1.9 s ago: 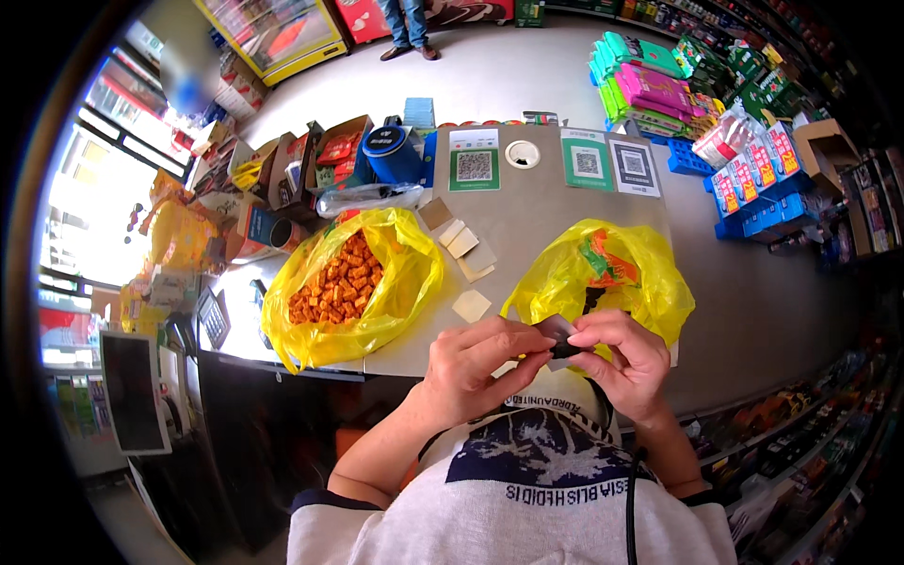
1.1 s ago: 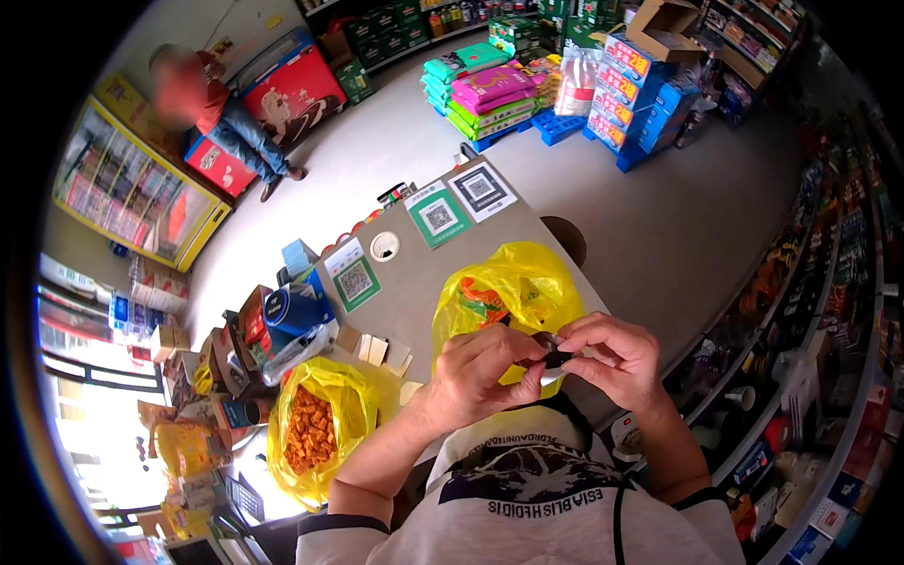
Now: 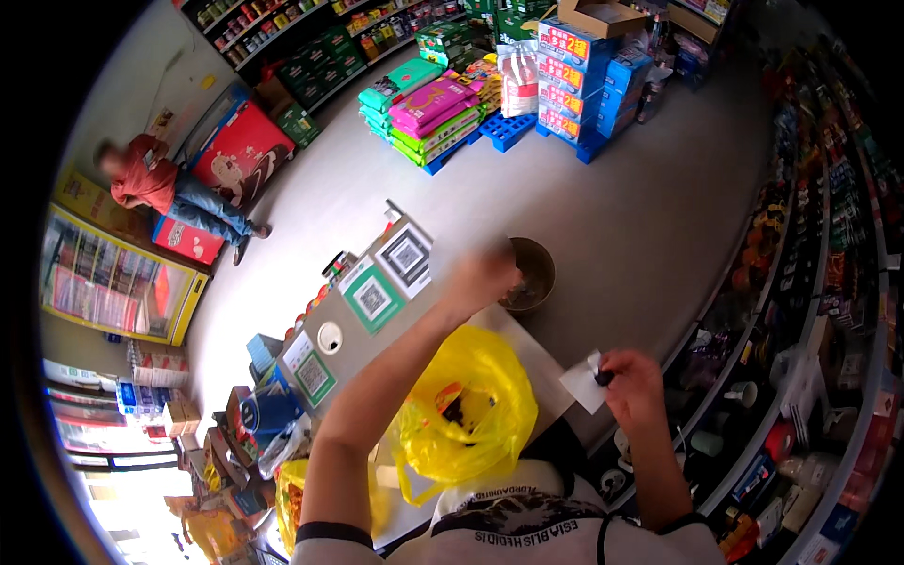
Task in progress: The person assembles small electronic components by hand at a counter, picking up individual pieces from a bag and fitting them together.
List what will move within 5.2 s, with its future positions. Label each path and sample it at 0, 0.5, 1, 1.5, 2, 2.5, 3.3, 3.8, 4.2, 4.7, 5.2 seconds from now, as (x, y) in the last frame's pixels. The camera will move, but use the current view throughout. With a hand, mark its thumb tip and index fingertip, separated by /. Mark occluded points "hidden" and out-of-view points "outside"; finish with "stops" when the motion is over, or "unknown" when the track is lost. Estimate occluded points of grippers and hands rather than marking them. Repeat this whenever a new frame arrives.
small dark piece with silver-orange wrapper: (592, 380) (593, 346) (489, 404) (385, 493) (379, 508) (373, 520) (390, 510) (386, 508) (387, 517) stops
left hand: (516, 270)/(516, 277) (525, 248)/(523, 240) (434, 409)/(448, 397) (377, 503)/(392, 498) (376, 519)/(387, 510) (374, 523)/(378, 516) (398, 526)/(396, 520) (396, 524)/(394, 520) (377, 524)/(381, 518) (374, 526)/(383, 519) (370, 526)/(381, 521)
right hand: (608, 389)/(608, 367) (605, 357)/(607, 338) (510, 414)/(510, 394) (400, 496)/(389, 490) (392, 511)/(378, 507) (388, 530)/(373, 504) (400, 520)/(392, 505) (395, 516)/(389, 502) (396, 525)/(387, 510) (396, 524)/(391, 510) (394, 526)/(391, 517)

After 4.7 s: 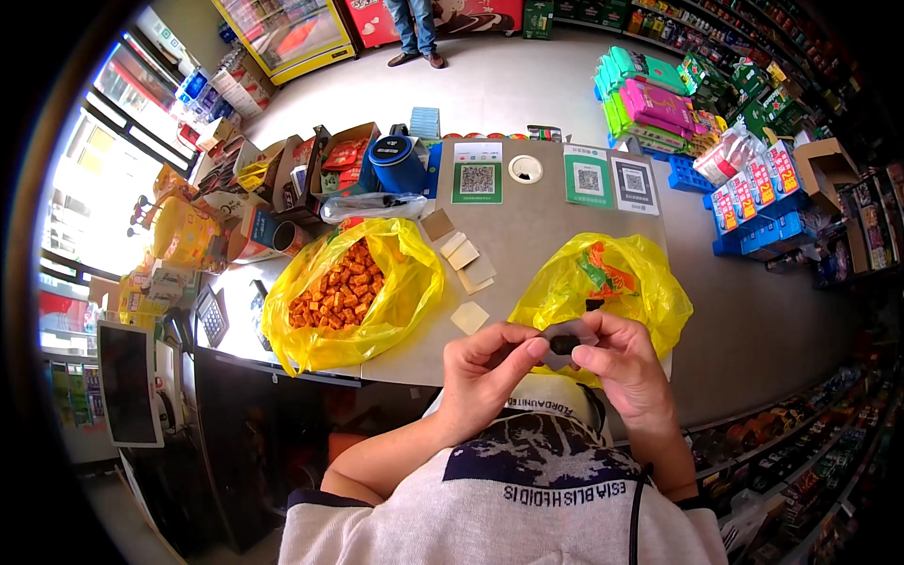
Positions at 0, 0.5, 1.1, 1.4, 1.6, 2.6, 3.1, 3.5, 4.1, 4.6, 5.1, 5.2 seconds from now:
small dark piece with silver-orange wrapper: (564, 343) (555, 347) (551, 339) (547, 349) (553, 347) (545, 344) (547, 342) (552, 343) (549, 342) (559, 358) stops
left hand: (535, 343)/(543, 344) (522, 341)/(538, 345) (518, 352)/(509, 348) (521, 333)/(527, 333) (531, 349)/(533, 344) (531, 355)/(531, 341) (535, 351)/(534, 343) (537, 347)/(532, 337) (535, 346)/(530, 338) (543, 353)/(540, 347) (549, 372)/(544, 363) (551, 377)/(546, 365)
right hand: (579, 355)/(571, 339) (571, 357)/(566, 346) (562, 348)/(564, 339) (562, 358)/(561, 347) (563, 356)/(562, 346) (556, 357)/(555, 349) (558, 359)/(552, 347) (557, 356)/(556, 343) (585, 371)/(592, 369) (579, 349)/(567, 345) (569, 364)/(573, 354) (570, 357)/(578, 350)

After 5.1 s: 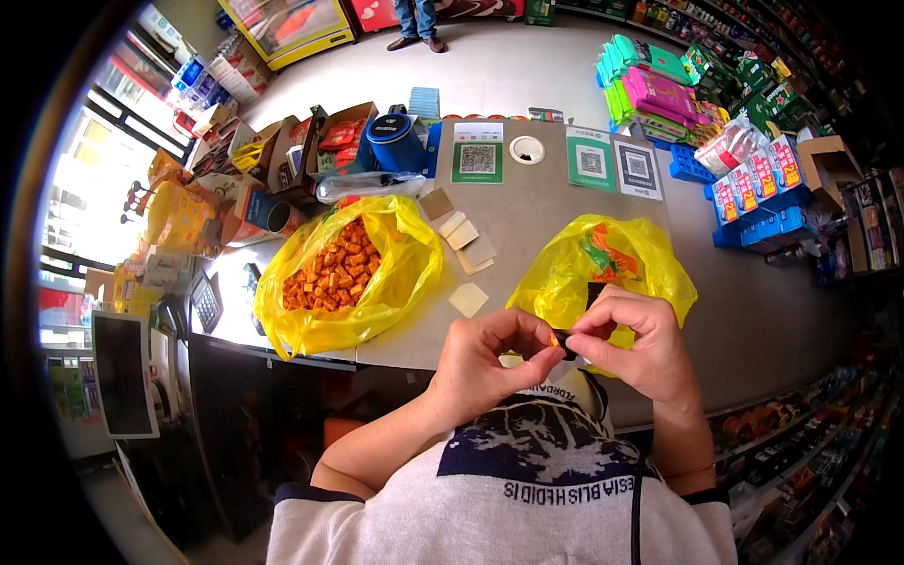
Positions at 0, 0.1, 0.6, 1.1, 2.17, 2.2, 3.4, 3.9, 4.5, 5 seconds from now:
small dark piece with silver-orange wrapper: (564, 345) (567, 345) (572, 342) (568, 345) (566, 315) (571, 316) (572, 305) (581, 312) (570, 313) (564, 313)
left hand: (554, 355)/(548, 346) (555, 361)/(550, 347) (554, 350)/(549, 341) (556, 363)/(550, 352) (554, 334)/(554, 321) (556, 334)/(557, 321) (558, 328)/(542, 297) (562, 336)/(550, 313) (548, 333)/(541, 311) (540, 330)/(535, 312)
right hand: (575, 347)/(579, 337) (576, 339)/(584, 332) (593, 341)/(582, 342) (575, 357)/(571, 350) (571, 331)/(585, 328) (575, 331)/(588, 327) (588, 306)/(585, 290) (598, 319)/(589, 298) (586, 311)/(576, 300) (577, 316)/(562, 298)

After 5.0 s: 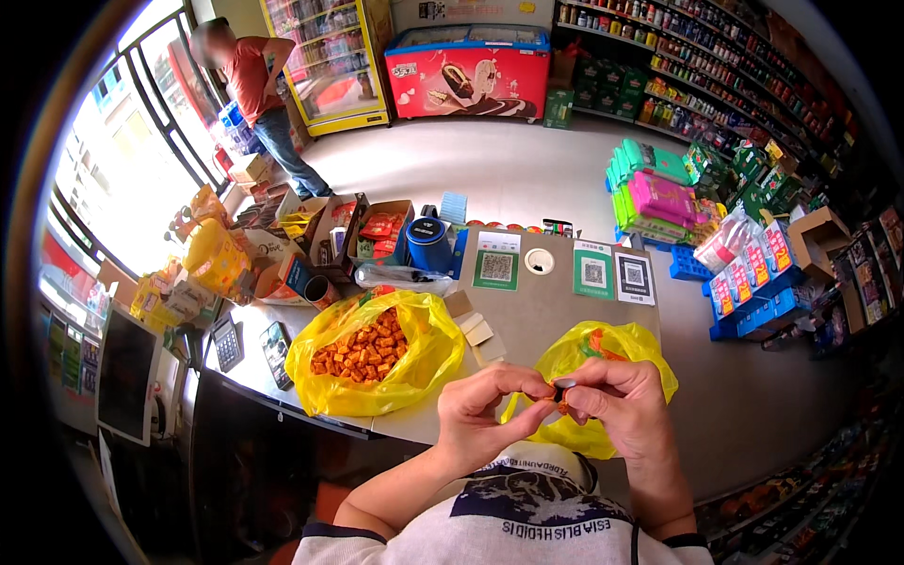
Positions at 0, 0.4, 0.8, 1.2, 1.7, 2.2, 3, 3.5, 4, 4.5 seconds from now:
small dark piece with silver-orange wrapper: (561, 395) (562, 400) (559, 401) (558, 399) (561, 416) (559, 413) (555, 401) (571, 389) (569, 377) (555, 360)
left hand: (542, 409)/(540, 394) (545, 417)/(544, 401) (545, 413)/(542, 399) (550, 412)/(541, 397) (549, 417)/(555, 400) (547, 405)/(559, 387) (552, 396)/(560, 381) (559, 397)/(565, 382) (568, 380)/(561, 355) (557, 385)/(535, 360)
right hand: (570, 397)/(560, 384) (573, 401)/(563, 391) (570, 403)/(561, 387) (567, 412)/(561, 387) (574, 418)/(570, 406) (579, 423)/(571, 405) (568, 400)/(560, 389) (563, 404)/(575, 378) (574, 386)/(583, 380) (572, 368)/(575, 351)

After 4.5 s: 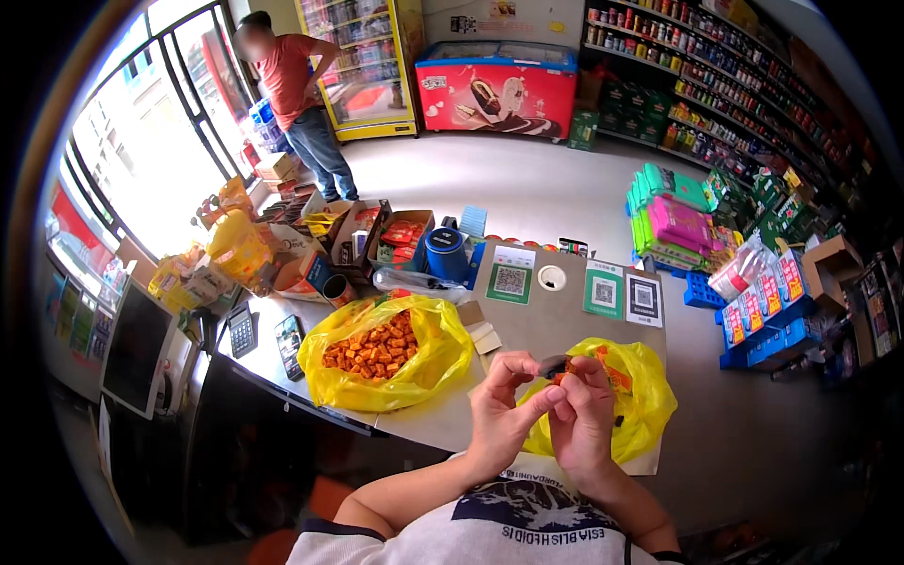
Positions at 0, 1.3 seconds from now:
small dark piece with silver-orange wrapper: (555, 370) (559, 393)
left hand: (556, 394)/(537, 369) (539, 414)/(533, 396)
right hand: (571, 378)/(575, 363) (576, 409)/(575, 392)

